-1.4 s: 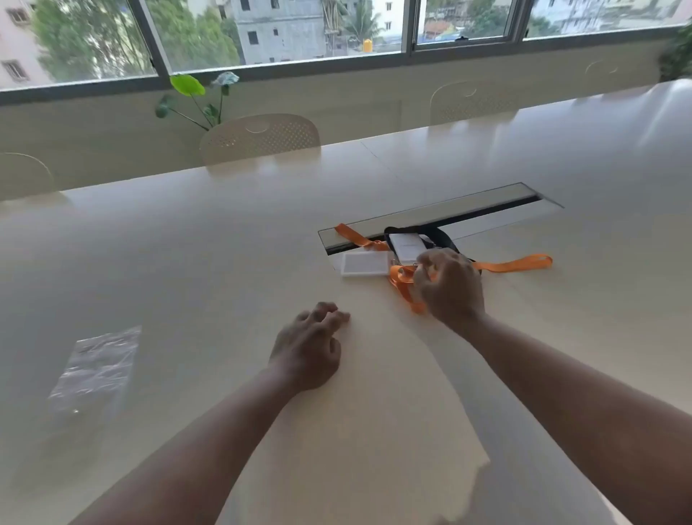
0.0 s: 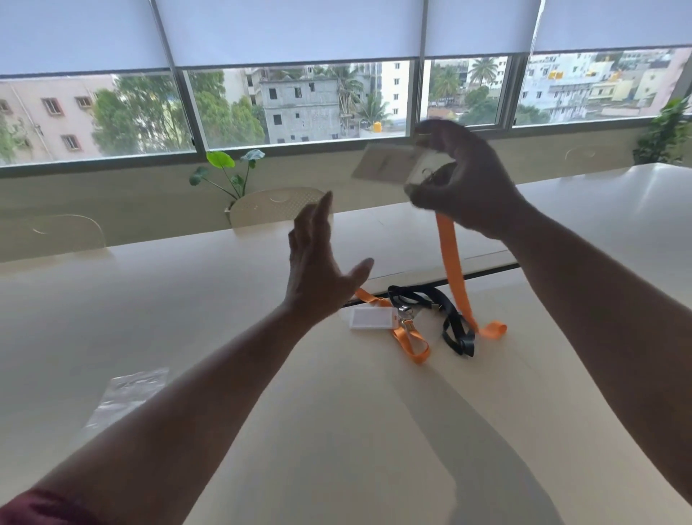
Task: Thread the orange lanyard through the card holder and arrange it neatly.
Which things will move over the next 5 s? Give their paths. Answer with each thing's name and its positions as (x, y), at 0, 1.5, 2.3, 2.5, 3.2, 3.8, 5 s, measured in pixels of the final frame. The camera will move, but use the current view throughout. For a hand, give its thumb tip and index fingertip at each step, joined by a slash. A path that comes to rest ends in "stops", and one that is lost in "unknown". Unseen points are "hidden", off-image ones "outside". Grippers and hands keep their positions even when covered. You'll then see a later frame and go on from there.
card holder with orange lanyard: (391, 165) (211, 278) (261, 307) (268, 349) (275, 376) (278, 408) (278, 389)
left hand: (369, 262)/(328, 200) (204, 260)/(189, 240) (253, 313)/(248, 284) (260, 345)/(254, 329) (267, 372)/(266, 360) (278, 407)/(274, 391) (275, 380)/(272, 367)
right hand: (410, 191)/(418, 137) (269, 320)/(266, 272) (282, 327)/(280, 319) (294, 370)/(285, 349) (310, 400)/(290, 328) (301, 414)/(279, 383) (301, 359)/(300, 359)

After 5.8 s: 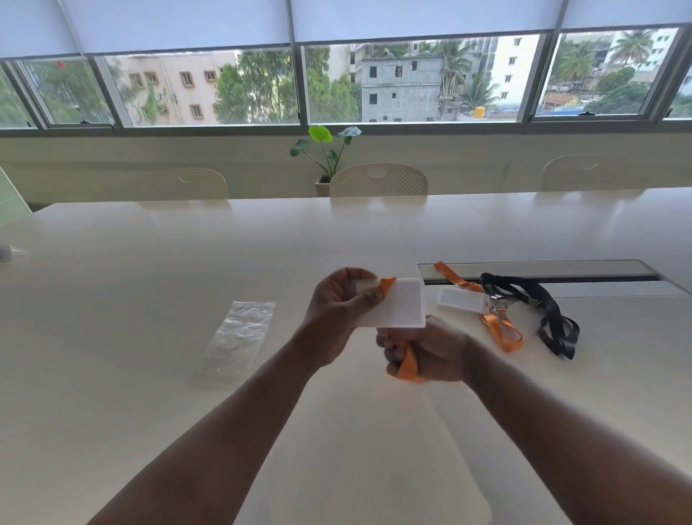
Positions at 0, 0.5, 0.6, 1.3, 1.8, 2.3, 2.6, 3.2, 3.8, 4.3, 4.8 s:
card holder with orange lanyard: (389, 302) (378, 281) (375, 278) (364, 276) (359, 283) (392, 331) (407, 331) (379, 309) (375, 299) (372, 301) (362, 306)
left hand: (383, 294)/(374, 280) (367, 271)/(360, 260) (365, 266)/(357, 257) (348, 265)/(340, 257) (349, 274)/(340, 265) (387, 319)/(385, 308) (404, 318)/(408, 298) (372, 298)/(371, 284) (366, 287)/(368, 275) (360, 287)/(359, 275) (349, 296)/(354, 285)
right hand: (383, 335)/(377, 336) (380, 332)/(364, 329) (379, 312)/(363, 305) (372, 308)/(365, 325) (371, 293)/(367, 294) (422, 262)/(399, 249) (430, 297)/(410, 290) (394, 324)/(387, 292) (380, 334)/(373, 307) (378, 325)/(370, 336) (385, 313)/(374, 311)

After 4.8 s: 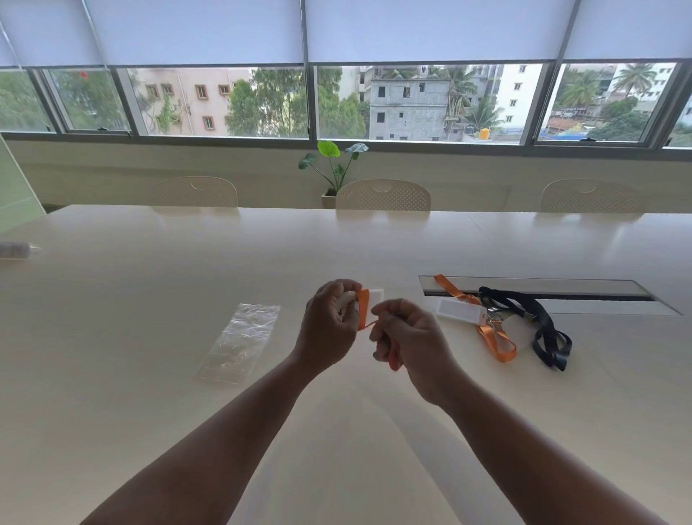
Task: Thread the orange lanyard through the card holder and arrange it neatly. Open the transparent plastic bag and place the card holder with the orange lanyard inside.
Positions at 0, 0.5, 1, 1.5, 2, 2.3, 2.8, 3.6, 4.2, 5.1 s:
card holder with orange lanyard: (363, 308) (396, 353) (394, 326) (374, 311) (421, 347) (435, 366) (436, 370) stops
left hand: (352, 299)/(356, 289) (392, 337)/(394, 313) (391, 313)/(387, 297) (363, 304)/(358, 292) (408, 353)/(413, 352) (415, 373)/(416, 367) (415, 380)/(421, 353) (401, 373)/(402, 353) (240, 377)/(241, 356) (201, 365)/(204, 355)
right hand: (385, 316)/(375, 313) (405, 303)/(406, 309) (401, 344)/(388, 348) (401, 313)/(376, 334) (438, 342)/(437, 343) (450, 355)/(453, 356) (450, 363)/(449, 368) (462, 360)/(461, 355) (310, 372)/(309, 367) (240, 377)/(258, 356)

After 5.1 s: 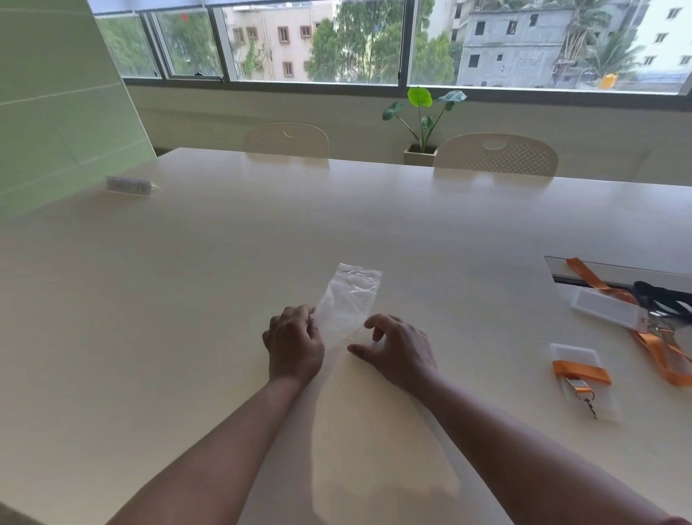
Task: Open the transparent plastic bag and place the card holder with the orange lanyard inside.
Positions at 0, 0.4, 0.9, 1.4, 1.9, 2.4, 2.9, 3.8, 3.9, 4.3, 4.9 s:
transparent plastic bag: (335, 323) (370, 324) (498, 345) (499, 327) (518, 330) (532, 349) (522, 345) (500, 328) (501, 340) (506, 365) (513, 375)
left hand: (309, 323)/(311, 313) (349, 320)/(358, 317) (461, 326)/(475, 327) (507, 372)/(498, 354) (502, 363)/(504, 350) (505, 364)/(494, 363) (486, 354)/(479, 366) (499, 328)/(503, 350) (496, 328)/(498, 349) (509, 346)/(506, 368) (517, 346)/(512, 371)
right hand: (350, 344)/(365, 324) (406, 332)/(421, 313) (518, 355)/(518, 351) (518, 354)/(512, 362) (507, 359)/(505, 361) (498, 371)/(498, 371) (497, 366)/(497, 374) (502, 335)/(501, 344) (507, 335)/(505, 346) (511, 339)/(509, 358) (519, 347)/(516, 362)

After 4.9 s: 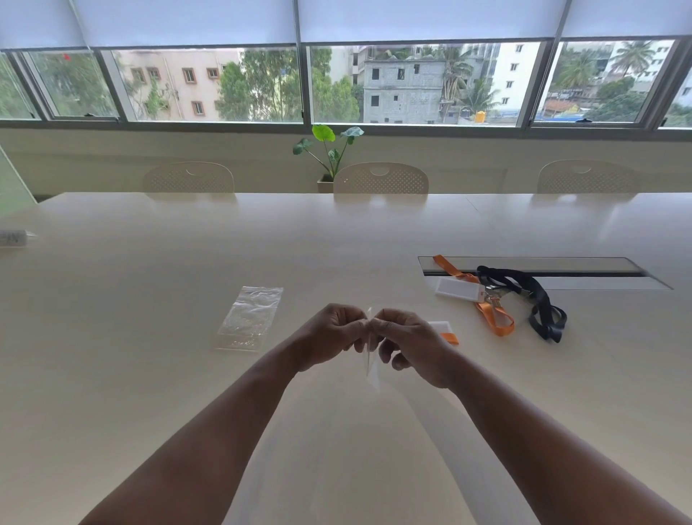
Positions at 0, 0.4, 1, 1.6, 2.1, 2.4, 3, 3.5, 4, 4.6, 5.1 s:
transparent plastic bag: (371, 346) (373, 345) (377, 333) (379, 324) (372, 318) (372, 318) (375, 336) (369, 331) (374, 342) (374, 348) (369, 349)
left hand: (370, 323)/(367, 342) (367, 328)/(362, 347) (358, 324)/(347, 326) (370, 317)/(362, 314) (356, 323)/(352, 306) (357, 321)/(346, 299) (375, 373)/(373, 298) (365, 361)/(365, 301) (354, 368)/(374, 307) (353, 374)/(378, 317) (334, 370)/(360, 310)
right hand: (371, 323)/(370, 335) (377, 327)/(381, 342) (396, 317)/(406, 325) (382, 333)/(383, 316) (394, 326)/(392, 321) (395, 321)/(396, 309) (382, 336)/(382, 331) (373, 357)/(377, 355) (386, 331)/(379, 332) (390, 352)/(380, 334) (390, 371)/(386, 336)

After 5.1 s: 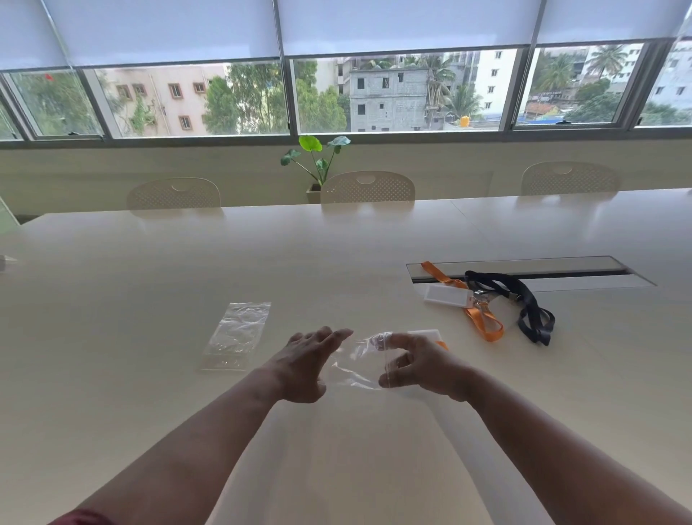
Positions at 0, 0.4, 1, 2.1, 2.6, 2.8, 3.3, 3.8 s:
card holder with orange lanyard: (436, 342) (436, 342) (436, 342) (433, 340) (437, 341) (434, 338) (425, 323) (424, 322)
transparent plastic bag: (358, 363) (368, 361) (383, 357) (402, 341) (416, 350) (413, 350) (398, 339) (400, 340)
left hand: (324, 386)/(348, 323) (377, 401)/(375, 320) (397, 377)/(391, 340) (424, 344)/(417, 338) (442, 347)/(443, 349) (432, 340)/(439, 341) (416, 330)/(424, 328) (418, 347)/(424, 339)
right hand: (379, 385)/(374, 348) (371, 382)/(366, 346) (440, 337)/(450, 331) (430, 341)/(440, 347) (432, 339)/(440, 344) (432, 332)/(446, 334) (421, 329)/(421, 327) (423, 322)/(430, 320)

